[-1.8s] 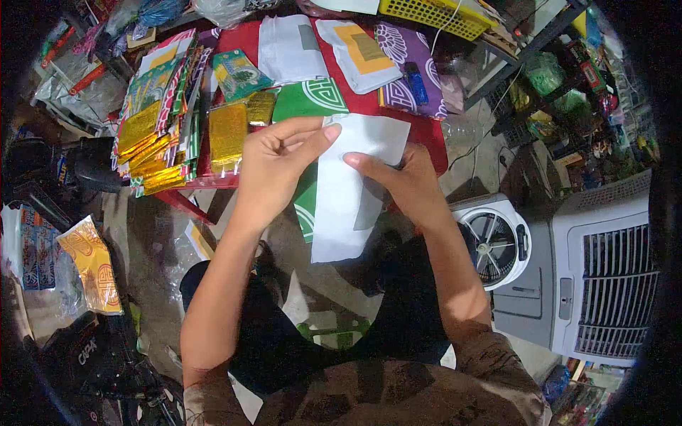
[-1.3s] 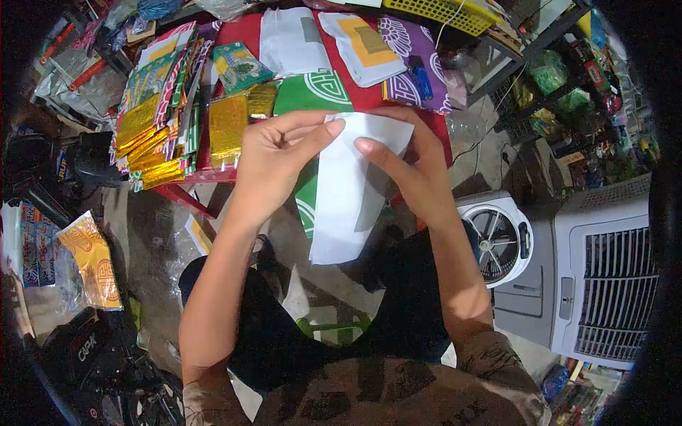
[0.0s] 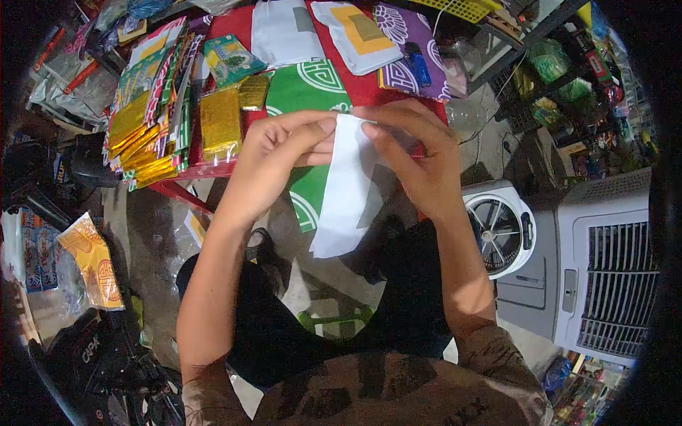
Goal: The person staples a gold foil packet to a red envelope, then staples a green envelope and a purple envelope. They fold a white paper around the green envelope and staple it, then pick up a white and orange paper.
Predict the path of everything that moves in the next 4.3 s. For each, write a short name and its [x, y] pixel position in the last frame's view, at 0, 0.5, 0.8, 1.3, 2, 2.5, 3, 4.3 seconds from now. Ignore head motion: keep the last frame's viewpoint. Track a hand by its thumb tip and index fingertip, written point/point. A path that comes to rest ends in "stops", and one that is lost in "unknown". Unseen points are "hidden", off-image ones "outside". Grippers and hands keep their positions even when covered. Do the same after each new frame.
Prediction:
folded white paper with a silver-gray rectangle: [352, 183] [352, 186] [353, 184] [356, 187] [362, 187] [364, 185] [359, 184] [370, 184]
right hand: [373, 132]/[365, 109] [376, 133]/[360, 113] [371, 140]/[359, 114] [361, 147]/[357, 116] [364, 137]/[391, 119] [368, 132]/[403, 113] [371, 128]/[402, 124] [381, 129]/[407, 134]

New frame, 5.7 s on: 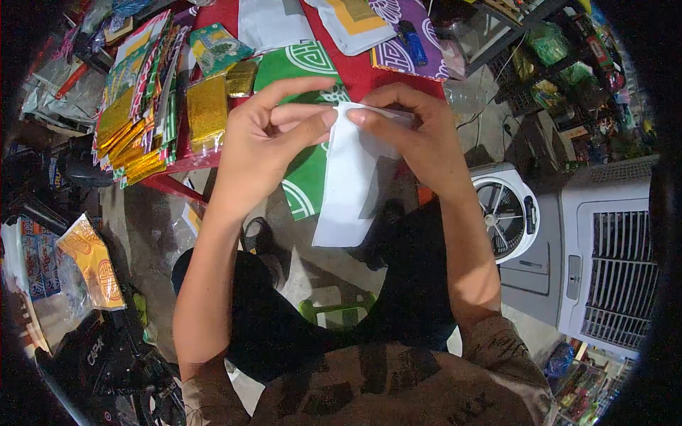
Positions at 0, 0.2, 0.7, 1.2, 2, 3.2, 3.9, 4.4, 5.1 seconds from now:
folded white paper with a silver-gray rectangle: [356, 175] [355, 175] [353, 178] [353, 177] [356, 175] [353, 170] [351, 173] [353, 173] [352, 157]
left hand: [328, 118]/[327, 83] [329, 119]/[328, 82] [332, 121]/[331, 84] [332, 121]/[333, 84] [333, 125]/[332, 86] [325, 113]/[333, 104] [324, 115]/[333, 107] [332, 122]/[336, 111] [315, 96]/[319, 90]
right hand: [356, 119]/[362, 114] [355, 122]/[363, 117] [353, 124]/[364, 125] [351, 127]/[371, 128] [354, 127]/[378, 133] [357, 127]/[369, 126] [356, 132]/[366, 130] [356, 134]/[365, 117] [367, 107]/[362, 92]

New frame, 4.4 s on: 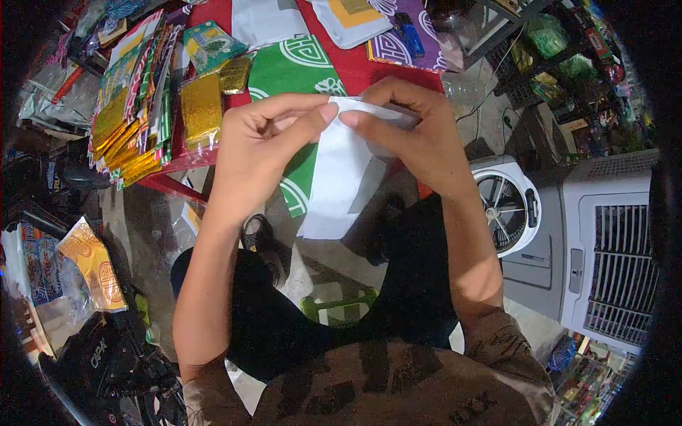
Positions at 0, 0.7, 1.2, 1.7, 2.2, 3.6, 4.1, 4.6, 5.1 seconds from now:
folded white paper with a silver-gray rectangle: [350, 167] [347, 151] [307, 109] [238, 90] [226, 86] [229, 87] [223, 86] stops
left hand: [326, 116]/[330, 104] [307, 89]/[312, 83] [244, 65]/[256, 66] [155, 71]/[170, 59] [141, 78]/[155, 65] [144, 78]/[159, 66] [142, 80]/[156, 65] stops
right hand: [351, 127]/[361, 110] [362, 99]/[357, 84] [322, 159]/[320, 122] [329, 138]/[323, 73] [338, 114]/[332, 61] [331, 106]/[340, 63] [289, 149]/[320, 85] [290, 155]/[323, 78] [289, 158]/[325, 74]

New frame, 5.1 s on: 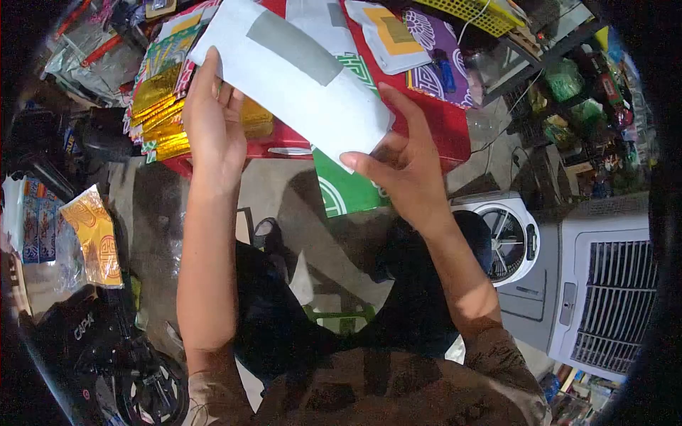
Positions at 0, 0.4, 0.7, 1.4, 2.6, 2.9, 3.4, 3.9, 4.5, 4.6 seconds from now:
folded white paper with a silver-gray rectangle: [294, 83] [365, 94] [522, 211] [571, 335] [557, 411] [562, 388] [566, 323] [544, 263] [535, 254] [537, 259]
left hand: [210, 56]/[223, 49] [280, 37]/[290, 39] [507, 98]/[489, 91] [608, 289]/[597, 287] unknown
right hand: [348, 160]/[383, 95] [395, 213]/[449, 142] [483, 313]/[537, 277] [514, 379]/[539, 369] outside/[522, 414] [499, 413]/[520, 392] [549, 347]/[560, 323] [541, 268]/[535, 255] [545, 262]/[540, 253] [545, 263]/[539, 255]

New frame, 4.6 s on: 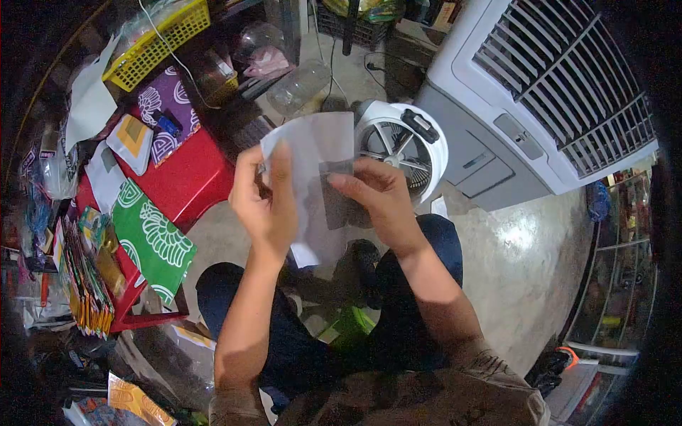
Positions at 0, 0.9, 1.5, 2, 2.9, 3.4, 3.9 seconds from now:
folded white paper with a silver-gray rectangle: [318, 187] [326, 188] [338, 201] [330, 195] [283, 174] stops
left hand: [280, 149]/[280, 152] [304, 160]/[294, 159] [314, 165]/[305, 164] [303, 161]/[297, 159] [231, 135]/[242, 140] [232, 131]/[240, 138] [232, 129]/[241, 136]
right hand: [338, 177]/[329, 174] [354, 162]/[344, 163] [377, 150]/[367, 148] [356, 167]/[349, 157] [308, 241]/[308, 204] [303, 239]/[306, 198] [299, 242]/[296, 207]

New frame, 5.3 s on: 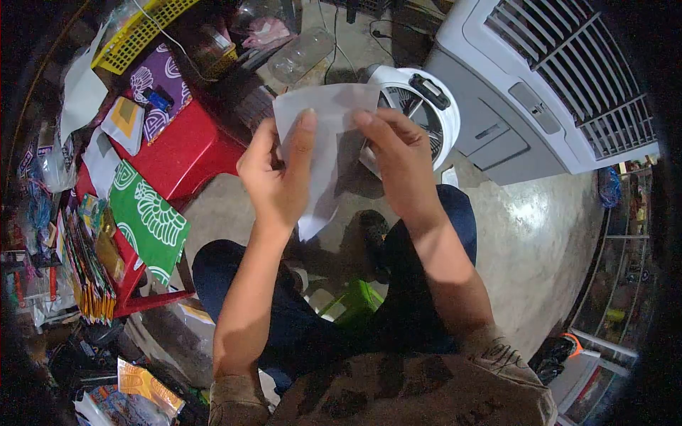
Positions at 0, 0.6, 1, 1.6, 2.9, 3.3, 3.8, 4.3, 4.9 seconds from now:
folded white paper with a silver-gray rectangle: [326, 155] [332, 163] [340, 160] [327, 156] [266, 150] [258, 135] [254, 131] [266, 156] [342, 205]
left hand: [309, 120]/[302, 114] [306, 124]/[298, 117] [322, 125]/[307, 132] [298, 117]/[297, 113] [275, 86]/[256, 86] [239, 51]/[228, 52] [221, 43]/[220, 44] [208, 93]/[199, 61] [302, 222]/[305, 195]
right hand: [360, 119]/[351, 119] [358, 124]/[352, 118] [377, 111]/[366, 111] [358, 127]/[350, 131] [342, 188]/[348, 176] [340, 198]/[344, 177] [338, 199]/[353, 177] [354, 194]/[364, 172] [399, 198]/[404, 182]

